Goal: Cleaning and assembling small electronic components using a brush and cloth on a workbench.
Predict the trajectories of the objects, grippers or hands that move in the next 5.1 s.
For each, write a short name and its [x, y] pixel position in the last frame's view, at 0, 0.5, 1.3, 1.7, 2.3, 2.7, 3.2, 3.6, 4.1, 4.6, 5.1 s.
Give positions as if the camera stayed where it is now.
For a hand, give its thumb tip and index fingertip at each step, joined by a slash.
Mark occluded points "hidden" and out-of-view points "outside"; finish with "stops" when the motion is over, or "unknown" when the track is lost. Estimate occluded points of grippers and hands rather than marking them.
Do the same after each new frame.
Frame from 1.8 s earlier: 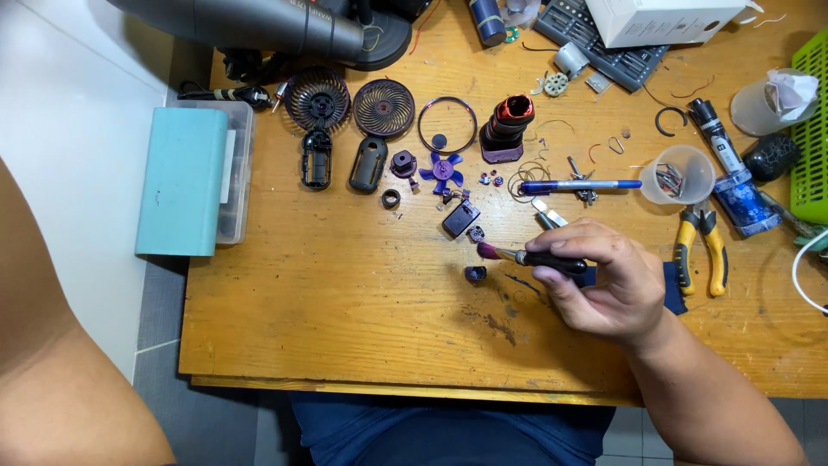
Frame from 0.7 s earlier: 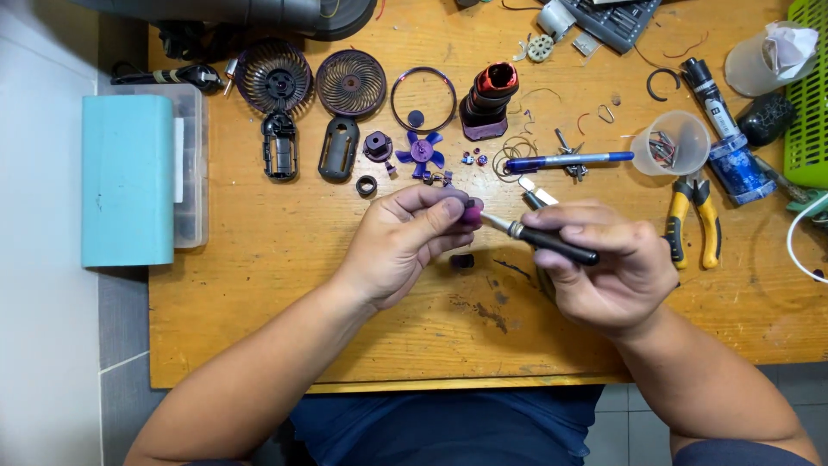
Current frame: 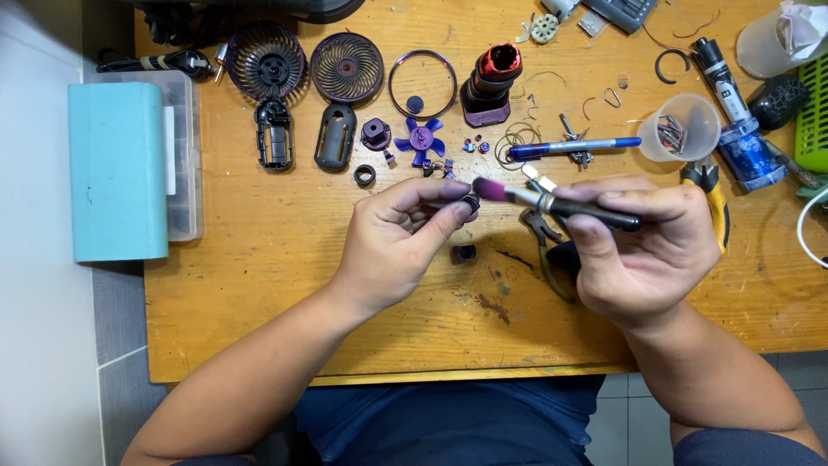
makeup brush with pink bristles and black handle: [554, 205] [551, 246] [541, 244] [524, 251] [508, 267] [541, 238] [544, 220] [523, 249] [542, 237] [522, 254] [514, 261]
small black disc: [470, 201] [464, 206] [471, 216] [464, 205] [464, 204] [463, 204] [473, 220] [474, 224] [475, 229] [462, 205] [463, 205]
left hand: [466, 215]/[466, 191] [458, 214]/[471, 194] [462, 229]/[475, 207] [456, 220]/[463, 173] [452, 217]/[460, 174] [451, 215]/[457, 171] [469, 239]/[466, 178] [465, 235]/[481, 190] [470, 236]/[480, 191] [451, 217]/[454, 160] [453, 218]/[460, 167]
right hand: [571, 220]/[605, 206] [564, 269]/[597, 249] [555, 275]/[577, 249] [541, 292]/[573, 263] [528, 294]/[552, 271] [560, 270]/[579, 248] [559, 230]/[591, 211] [527, 265]/[539, 251] [551, 256]/[567, 233] [535, 281]/[554, 255] [535, 292]/[556, 260]

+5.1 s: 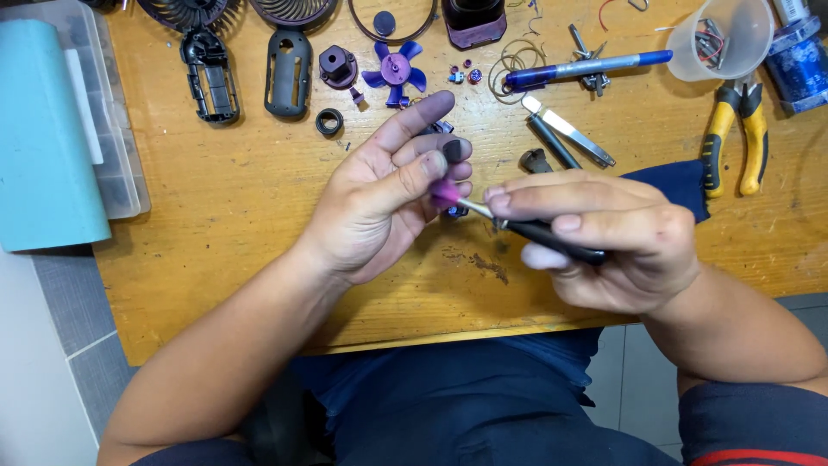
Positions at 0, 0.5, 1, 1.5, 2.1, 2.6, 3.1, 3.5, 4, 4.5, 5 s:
makeup brush with pink bristles and black handle: [516, 224] [531, 211] [518, 227] [571, 205] [568, 245] [585, 207] [557, 221] [561, 226] [597, 205] [536, 188] [483, 196]
small black disc: [453, 151] [452, 160] [448, 154] [455, 169] [460, 176] [478, 194] [482, 203] [486, 211] [490, 220] [467, 177] [483, 193]
left hand: [439, 170]/[447, 101] [444, 174]/[457, 145] [432, 162]/[438, 145] [441, 181]/[439, 170] [444, 194]/[460, 127] [479, 211]/[456, 125] [477, 221]/[496, 180] [478, 222]/[489, 195] [491, 236]/[479, 148] [458, 187]/[458, 169] [473, 204]/[472, 189]
right hand: [542, 259]/[571, 223] [555, 251]/[585, 211] [533, 269]/[570, 228] [578, 265]/[630, 219] [590, 278]/[642, 245] [596, 232]/[627, 185] [564, 252]/[599, 213] [574, 257]/[608, 217] [618, 220]/[642, 172] [537, 157]/[531, 101] [486, 197]/[485, 181]

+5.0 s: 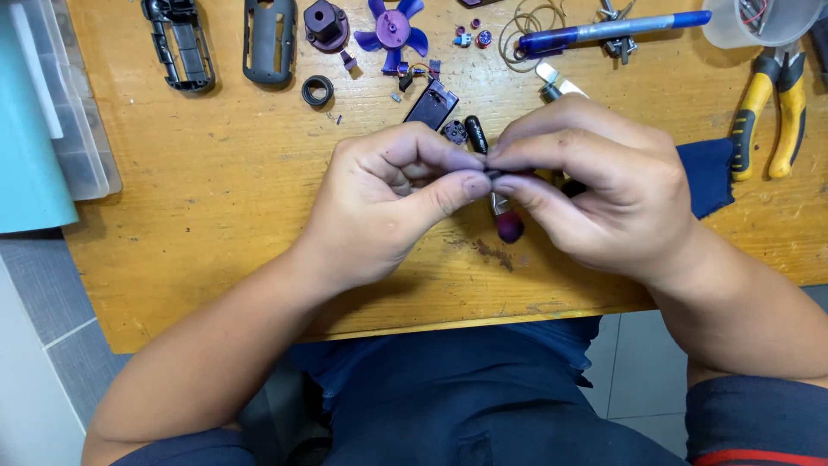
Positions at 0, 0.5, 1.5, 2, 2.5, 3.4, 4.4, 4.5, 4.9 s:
small black disc: [492, 173] [519, 152] [504, 191] [509, 195] [496, 194] [489, 199] stops
small blue-purple hollow cap: [461, 191] [463, 190] [472, 189] [472, 182] [475, 189] [478, 196] stops
left hand: [480, 185]/[479, 168] [465, 207]/[461, 175] [483, 194]/[472, 162] [486, 193]/[482, 149] [478, 194]/[482, 160] [477, 194]/[485, 166] [481, 200]/[487, 172] [480, 202]/[486, 175] [487, 209]/[488, 169]
right hand: [496, 178]/[495, 159] [518, 157]/[513, 132] [514, 193]/[511, 177] [517, 201]/[520, 185] [506, 200]/[505, 185] [503, 219]/[493, 196] [483, 226]/[489, 202] [483, 227]/[489, 205] [503, 227]/[513, 200]

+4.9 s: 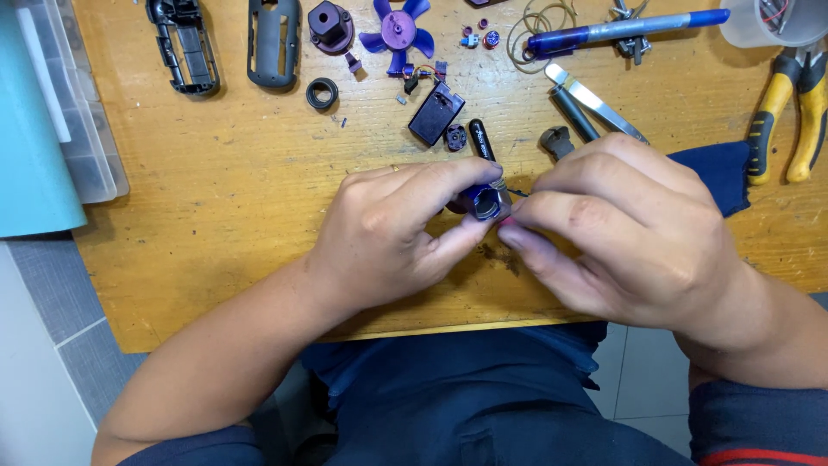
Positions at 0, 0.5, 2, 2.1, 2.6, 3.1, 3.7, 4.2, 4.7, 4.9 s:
small blue-purple hollow cap: [483, 202] [482, 204] [466, 198] [468, 198] [462, 201] [456, 203] stops
tiny purple pin-shaped component: hidden hidden hidden hidden hidden hidden [396, 77] [429, 96] [460, 124] [468, 135]
navy blue cloth: [709, 173] [709, 173] [709, 173] [709, 173] [709, 173] [709, 173] [709, 173] [630, 209] [615, 220] [626, 195]
left hand: [490, 212]/[490, 171] [486, 217]/[494, 176] [462, 221]/[475, 174] [455, 221]/[472, 178] [465, 188]/[409, 161] [372, 81]/[363, 38] [380, 69]/[364, 62] [397, 95]/[398, 106] [418, 123]/[411, 143] [425, 139]/[423, 149]
right hand: [505, 232]/[516, 204] [515, 258]/[498, 224] [656, 57]/[666, 34] [626, 57]/[639, 26] [518, 120]/[519, 90] [520, 123]/[512, 103] [522, 127]/[523, 97] [639, 180]/[674, 145] [604, 209]/[634, 192] [636, 142]/[618, 123]

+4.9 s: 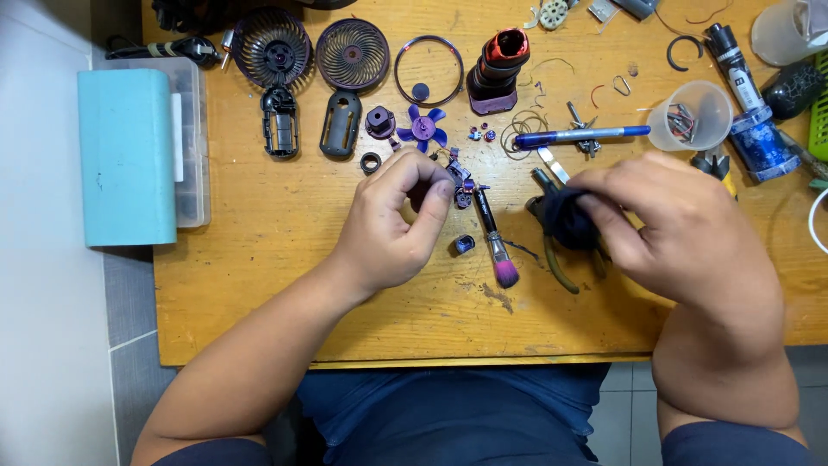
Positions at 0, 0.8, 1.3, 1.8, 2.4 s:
navy blue cloth: [569, 217] [494, 262] [501, 271] [492, 261] [522, 247]
left hand: [445, 188]/[443, 196] [486, 255]/[488, 255] [490, 267]/[490, 258] [480, 253]/[483, 250] [501, 273]/[491, 240]
right hand: [588, 202]/[575, 190] [511, 266]/[507, 246] [518, 264]/[505, 248] [505, 262]/[504, 246] [550, 227]/[543, 211]

